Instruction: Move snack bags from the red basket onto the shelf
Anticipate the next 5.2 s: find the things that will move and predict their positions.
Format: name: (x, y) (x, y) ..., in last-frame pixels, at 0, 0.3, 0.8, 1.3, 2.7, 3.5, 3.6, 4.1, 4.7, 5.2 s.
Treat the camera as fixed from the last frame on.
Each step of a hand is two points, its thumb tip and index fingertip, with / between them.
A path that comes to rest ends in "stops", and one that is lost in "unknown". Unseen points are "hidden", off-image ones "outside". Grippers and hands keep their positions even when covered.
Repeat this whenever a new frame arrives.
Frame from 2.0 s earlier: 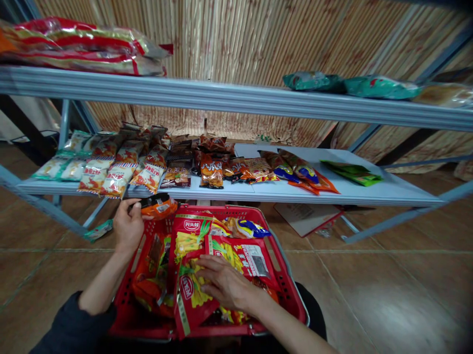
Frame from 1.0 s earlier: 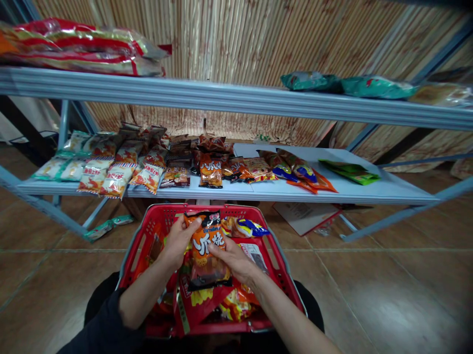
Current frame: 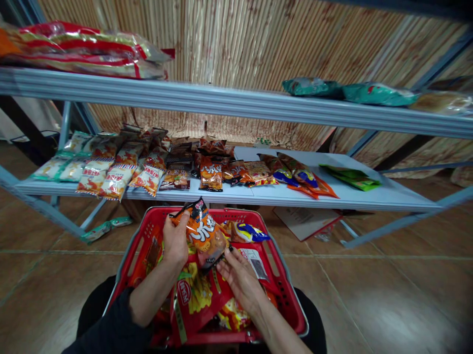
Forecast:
orange and black snack bag: (203, 234) (205, 235) (205, 240) (208, 251) (212, 257) (217, 231) (215, 231) (200, 224) (222, 236) (227, 234)
left hand: (188, 211)/(183, 213) (190, 208)/(184, 210) (186, 205)/(181, 213) (203, 209)/(199, 215) (209, 212)/(209, 222) (222, 263)/(204, 226) (223, 261)/(203, 226) (202, 229)/(194, 212) (203, 233)/(213, 232) (218, 250)/(217, 242)
right hand: (225, 251)/(226, 251) (222, 256)/(223, 253) (222, 263)/(222, 263) (236, 231)/(232, 222) (233, 224)/(234, 226) (237, 208)/(238, 210) (233, 209)/(233, 210) (227, 217)/(226, 213) (233, 219)/(232, 222) (237, 216)/(235, 221)

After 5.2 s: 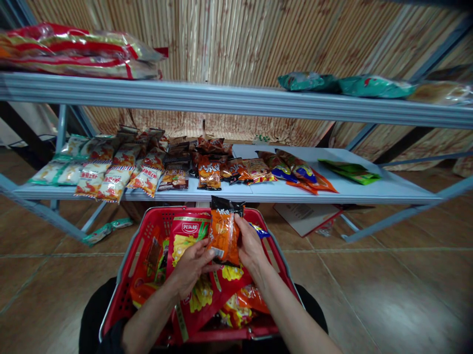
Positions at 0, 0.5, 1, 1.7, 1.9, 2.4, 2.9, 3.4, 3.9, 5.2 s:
orange and black snack bag: (225, 232) (224, 231) (219, 215) (216, 230) (216, 221) (217, 215) (226, 204) (232, 206) (242, 167) (234, 166)
left hand: (216, 249)/(216, 240) (218, 254)/(217, 239) (210, 244)/(208, 223) (203, 202)/(202, 207) (200, 198)/(198, 202) (201, 189)/(200, 195) (213, 179)/(212, 184) (225, 186)/(224, 189) (239, 163)/(236, 161) (229, 184)/(232, 171)
right hand: (234, 214)/(233, 220) (234, 214)/(234, 218) (222, 239)/(228, 214) (226, 244)/(221, 235) (229, 241)/(227, 229) (231, 238)/(231, 231) (238, 228)/(239, 223) (245, 222)/(243, 217) (247, 179)/(249, 176) (240, 178)/(244, 166)

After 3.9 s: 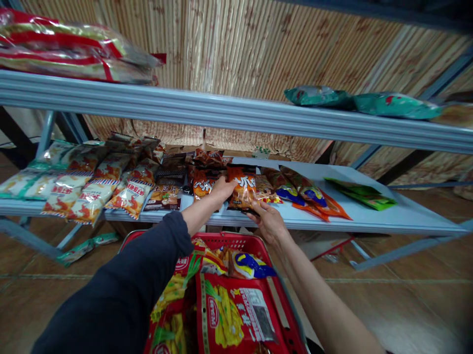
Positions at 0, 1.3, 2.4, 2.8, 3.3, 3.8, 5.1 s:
orange and black snack bag: (242, 189) (232, 186) (232, 189) (231, 189) (231, 189) (229, 189) (223, 194)
red shopping basket: (211, 299) (211, 299) (211, 299) (211, 299) (211, 299) (211, 299) (192, 335)
left hand: (238, 182)/(235, 179) (226, 205)/(230, 190) (226, 214)/(230, 196) (222, 211)/(226, 194) (220, 209)/(224, 192) (220, 209)/(220, 193) (155, 269)/(154, 252)
right hand: (248, 202)/(250, 199) (239, 200)/(243, 185) (229, 205)/(232, 191) (227, 205)/(230, 190) (223, 204)/(229, 188) (220, 189)/(219, 178) (226, 263)/(218, 253)

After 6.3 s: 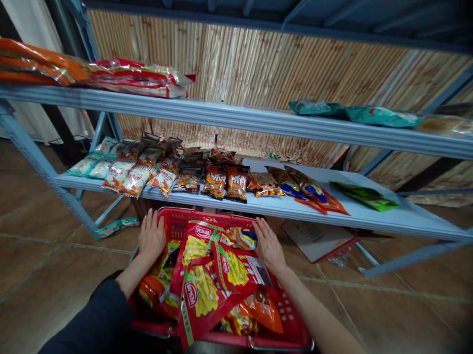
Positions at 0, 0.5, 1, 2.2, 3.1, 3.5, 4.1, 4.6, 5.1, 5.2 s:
red shopping basket: (213, 275) (214, 274) (221, 276) (232, 283) (236, 283) (248, 283) (262, 290) (262, 278) stops
red onion-stick snack bag: (195, 249) (199, 247) (210, 253) (226, 260) (228, 260) (239, 263) (252, 266) stops
red onion-stick snack bag: (239, 269) (239, 269) (251, 269) (273, 285) (273, 282) (290, 292) (301, 286) (304, 286) stops
yellow and blue snack bag: (245, 238) (245, 238) (248, 246) (266, 262) (266, 260) (283, 267) (292, 263) (293, 259) stops
left hand: (162, 230)/(163, 218) (196, 236)/(195, 221) (213, 260)/(210, 231) (230, 270)/(227, 239) (232, 270)/(229, 242) (244, 273)/(241, 244) (256, 272)/(251, 243) (254, 272)/(251, 244) (258, 273)/(252, 244) (258, 272)/(252, 244)
right hand: (264, 238)/(256, 223) (249, 230)/(243, 220) (247, 244)/(244, 240) (272, 261)/(267, 258) (272, 259)/(269, 256) (288, 266)/(283, 263) (297, 263)/(293, 262) stops

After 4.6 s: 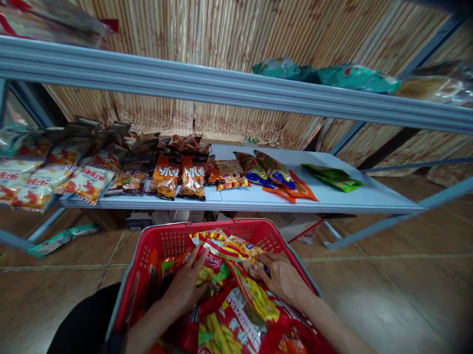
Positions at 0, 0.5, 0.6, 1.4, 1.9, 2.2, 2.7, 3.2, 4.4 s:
red shopping basket: (214, 292) (214, 302) (212, 298) (217, 295) (212, 281) (217, 303) (225, 344) (237, 353) (237, 353)
red onion-stick snack bag: (208, 274) (205, 288) (205, 283) (211, 284) (210, 278) (212, 286) (210, 305) (208, 305) (287, 287)
red onion-stick snack bag: (231, 329) (231, 329) (231, 329) (231, 329) (231, 329) (231, 329) (231, 329) (231, 329) outside
red onion-stick snack bag: (259, 298) (263, 313) (262, 309) (267, 309) (263, 302) (272, 317) (282, 340) outside outside
yellow and blue snack bag: (253, 260) (256, 264) (255, 260) (256, 261) (252, 258) (256, 261) (259, 268) (264, 271) hidden
left hand: (205, 286)/(206, 250) (207, 289)/(206, 250) (208, 288)/(206, 250) (209, 292)/(209, 253) (205, 291)/(208, 252) (209, 290)/(208, 253) (210, 293)/(209, 255) (208, 257)/(202, 252) (216, 329)/(217, 307)
right hand: (256, 265)/(254, 259) (258, 264)/(255, 260) (258, 263)/(256, 259) (258, 263)/(257, 260) (259, 266)/(257, 261) (258, 269)/(257, 261) (258, 274)/(258, 261) (260, 270)/(255, 258) (267, 264)/(260, 270)

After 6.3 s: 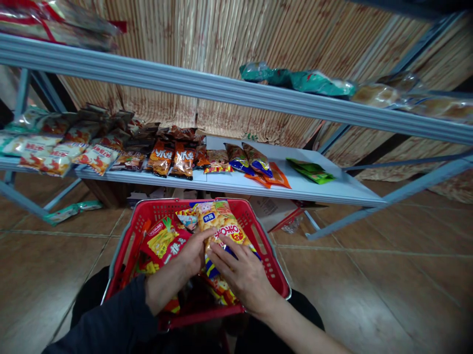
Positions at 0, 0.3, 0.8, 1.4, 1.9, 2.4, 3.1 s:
yellow and blue snack bag: (224, 232) (214, 228) (219, 227) (210, 221) (215, 224) (222, 218) (246, 228)
left hand: (218, 230)/(223, 230) (211, 233)/(208, 215) (194, 235)/(200, 223) (186, 219)/(187, 220) (191, 208)/(192, 208) (185, 212)/(189, 211) (200, 253)/(202, 241)
right hand: (220, 273)/(208, 258) (238, 222)/(239, 206) (235, 206)/(229, 206) (241, 212)/(234, 210) (241, 223)/(232, 222) (241, 223)/(236, 219) (252, 230)/(255, 215)

